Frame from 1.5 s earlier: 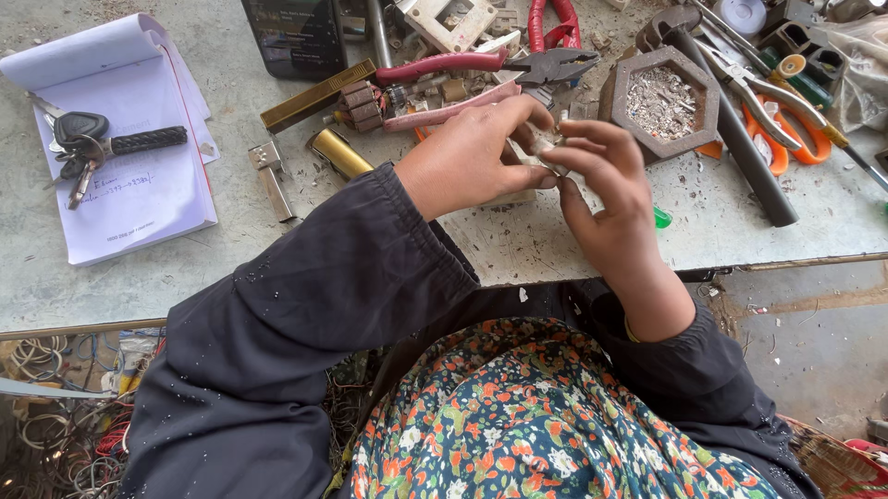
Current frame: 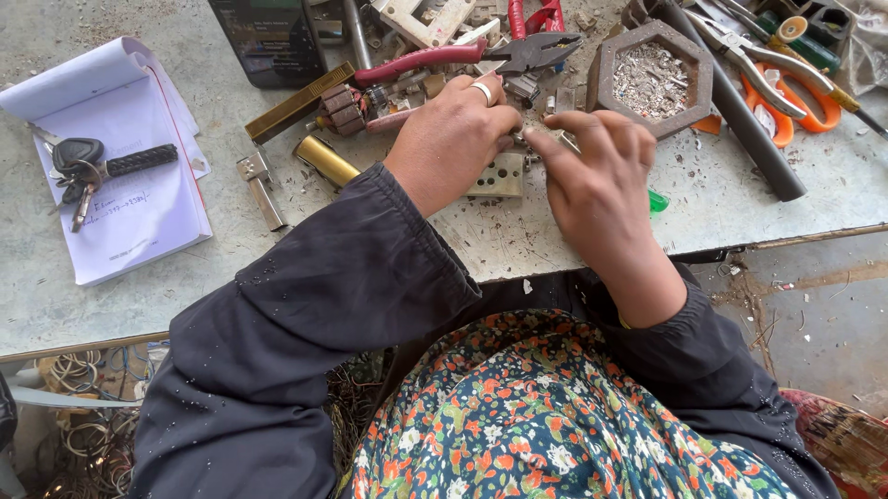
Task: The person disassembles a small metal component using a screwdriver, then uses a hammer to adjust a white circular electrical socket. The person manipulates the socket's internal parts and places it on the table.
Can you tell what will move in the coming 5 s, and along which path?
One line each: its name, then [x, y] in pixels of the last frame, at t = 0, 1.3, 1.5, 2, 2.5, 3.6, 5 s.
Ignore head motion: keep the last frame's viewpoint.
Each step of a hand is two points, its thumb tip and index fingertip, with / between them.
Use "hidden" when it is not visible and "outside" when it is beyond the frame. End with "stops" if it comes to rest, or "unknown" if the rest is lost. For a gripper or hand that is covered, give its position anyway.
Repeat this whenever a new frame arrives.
cream socket plate with holes: [497, 177] [497, 177] [497, 177] [497, 177] [479, 174] [516, 60] hidden
tiny metal contact piece: [524, 136] [543, 138] [544, 140] [548, 147] hidden hidden hidden
left hand: [499, 144]/[506, 128] outside [494, 94]/[492, 73] [553, 157]/[568, 131] outside [497, 56]/[517, 16] [468, 41]/[447, 5]
right hand: [554, 164]/[532, 136] [550, 144]/[548, 128] [536, 174]/[529, 158] [558, 156]/[559, 143] [497, 203]/[491, 176] [536, 86]/[563, 41] [556, 91]/[559, 84]

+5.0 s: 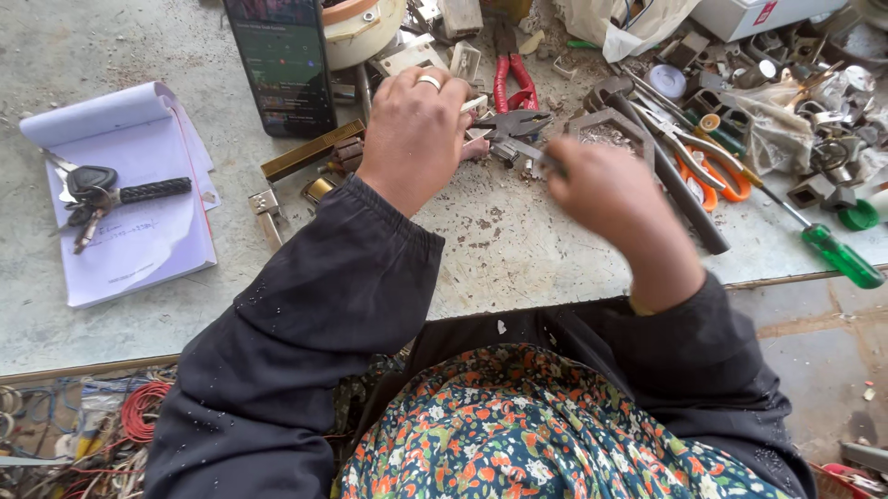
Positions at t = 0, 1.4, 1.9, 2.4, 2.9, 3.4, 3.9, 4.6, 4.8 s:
small green-handled screwdriver: hidden [497, 178] [480, 165] [495, 160] [494, 173] [494, 173] [506, 165] [591, 327] [595, 413]
small black and metal component: hidden hidden hidden hidden outside [503, 103] [474, 111] [472, 196] [508, 322]
white plastic bag of parts: [624, 24] [624, 24] [624, 24] outside [649, 2] stops
left hand: [476, 122]/[460, 93] [496, 140]/[489, 117] [473, 131]/[459, 80] [491, 145]/[485, 98] [513, 124]/[486, 24] [490, 115]/[517, 81] [450, 87]/[482, 93] [460, 159]/[482, 169] [488, 287]/[517, 303]
right hand: [546, 168]/[547, 162] [644, 14]/outside outside outside outside [540, 107]/[527, 112] [512, 195]/[517, 160] [584, 316]/[565, 296] [588, 396]/[571, 370]

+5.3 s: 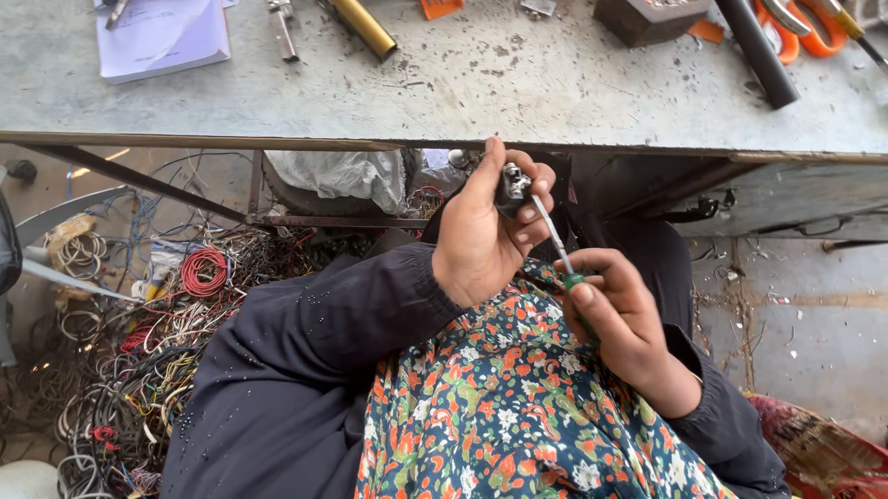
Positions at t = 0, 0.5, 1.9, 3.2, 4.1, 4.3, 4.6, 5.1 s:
small green-handled screwdriver: [572, 279] [572, 276] [595, 254] [583, 264] [585, 265] [587, 272] [592, 252] [605, 267]
small black and metal component: [512, 187] [520, 190] [537, 200] [535, 189] [543, 193] [545, 202] [540, 196] [562, 198]
left hand: [491, 140]/[524, 171] [489, 143]/[531, 172] [514, 171]/[536, 192] [511, 148]/[544, 191] [518, 160]/[551, 188] [538, 180]/[549, 192] [545, 180]/[541, 194] [544, 182]/[570, 187]
right hand: [583, 287]/[564, 265] [580, 283]/[563, 261] [580, 262]/[584, 228] [583, 271]/[551, 254] [582, 277]/[553, 256] [587, 284]/[552, 264] [582, 273]/[578, 237] [600, 281]/[572, 249]

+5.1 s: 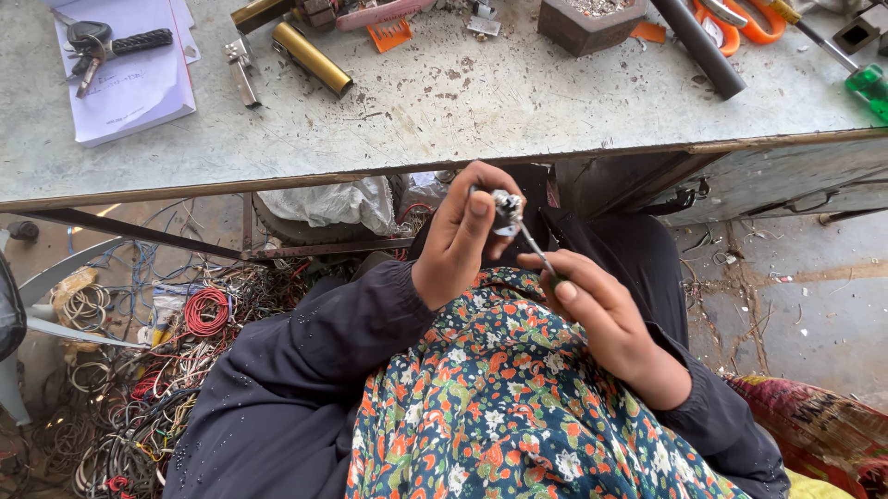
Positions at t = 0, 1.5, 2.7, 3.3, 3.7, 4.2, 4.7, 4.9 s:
small green-handled screwdriver: [551, 272] [556, 244] [565, 275] [575, 260] [566, 261] [573, 248] [567, 243] [577, 242]
small black and metal component: [504, 211] [501, 194] [506, 209] [476, 181] [483, 197] [477, 185] stops
left hand: [482, 197]/[513, 199] [501, 199]/[514, 192] [517, 222]/[526, 206] [498, 190]/[502, 182] [520, 209]/[506, 190] [509, 201]/[499, 182] stops
right hand: [557, 285]/[529, 257] [551, 258]/[554, 224] [560, 298]/[547, 245] [560, 271]/[558, 234] [555, 272]/[551, 237] [567, 263]/[565, 228] [562, 256]/[557, 224] [566, 254]/[565, 223]

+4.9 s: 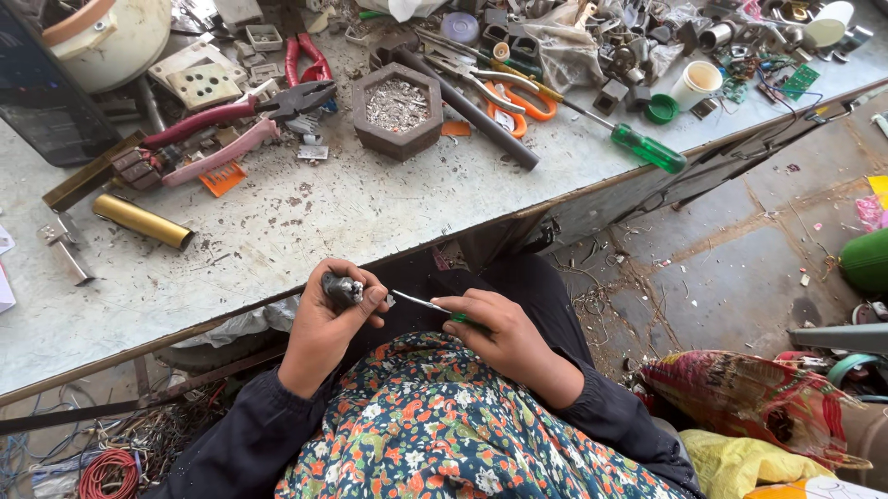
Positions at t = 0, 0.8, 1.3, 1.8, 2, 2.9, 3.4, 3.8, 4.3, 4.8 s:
small green-handled screwdriver: [452, 315] [526, 224] hidden hidden hidden hidden hidden hidden hidden hidden
small black and metal component: [341, 290] [276, 163] [366, 126] [370, 143] [368, 148] [366, 147] [368, 146] [372, 164] stops
white plastic bag of parts: [405, 7] [405, 7] [405, 7] outside outside outside outside outside outside outside
left hand: [377, 293]/[362, 281] [313, 160]/[306, 156] [393, 127]/[377, 115] [398, 141]/[385, 132] [396, 143]/[382, 136] [396, 143]/[381, 137] [399, 142]/[384, 137] [402, 162]/[391, 154] [404, 161]/[393, 157] [401, 163]/[388, 160]
right hand: [447, 329]/[436, 301] [505, 228]/[510, 215] outside outside outside outside outside outside outside [237, 2]/outside

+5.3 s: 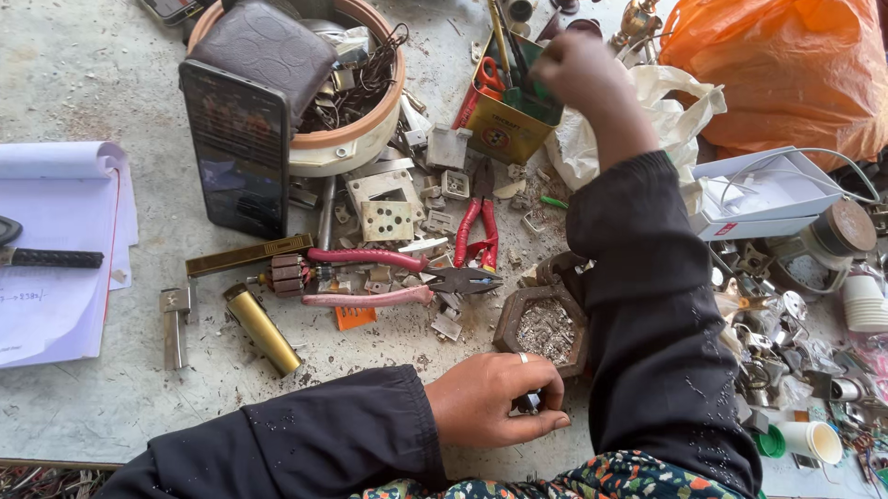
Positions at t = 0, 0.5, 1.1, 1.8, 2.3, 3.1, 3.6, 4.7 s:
small black and metal component: [527, 402] [533, 396] [526, 393] [524, 391] [519, 395] [518, 384] [525, 363] [471, 466]
white plastic bag of parts: [652, 125] [652, 125] [652, 125] [652, 125] [618, 148] [612, 189] [612, 189] hidden
yellow tin of tools: [513, 104] [512, 104] [508, 111] [508, 119] [511, 134] [511, 134] [511, 134] hidden
left hand: [561, 427]/[548, 406] [562, 424]/[548, 401] [558, 417]/[545, 398] [555, 416]/[542, 396] [550, 418]/[538, 396] [554, 403]/[541, 385] [561, 380]/[543, 363] [461, 421]/[501, 433]
right hand: [528, 71]/[538, 66] [520, 91]/[525, 83] [509, 100]/[520, 81] [534, 95]/[529, 79] [666, 123]/[669, 117] [669, 169]/[690, 139] [681, 262]/[695, 226] outside

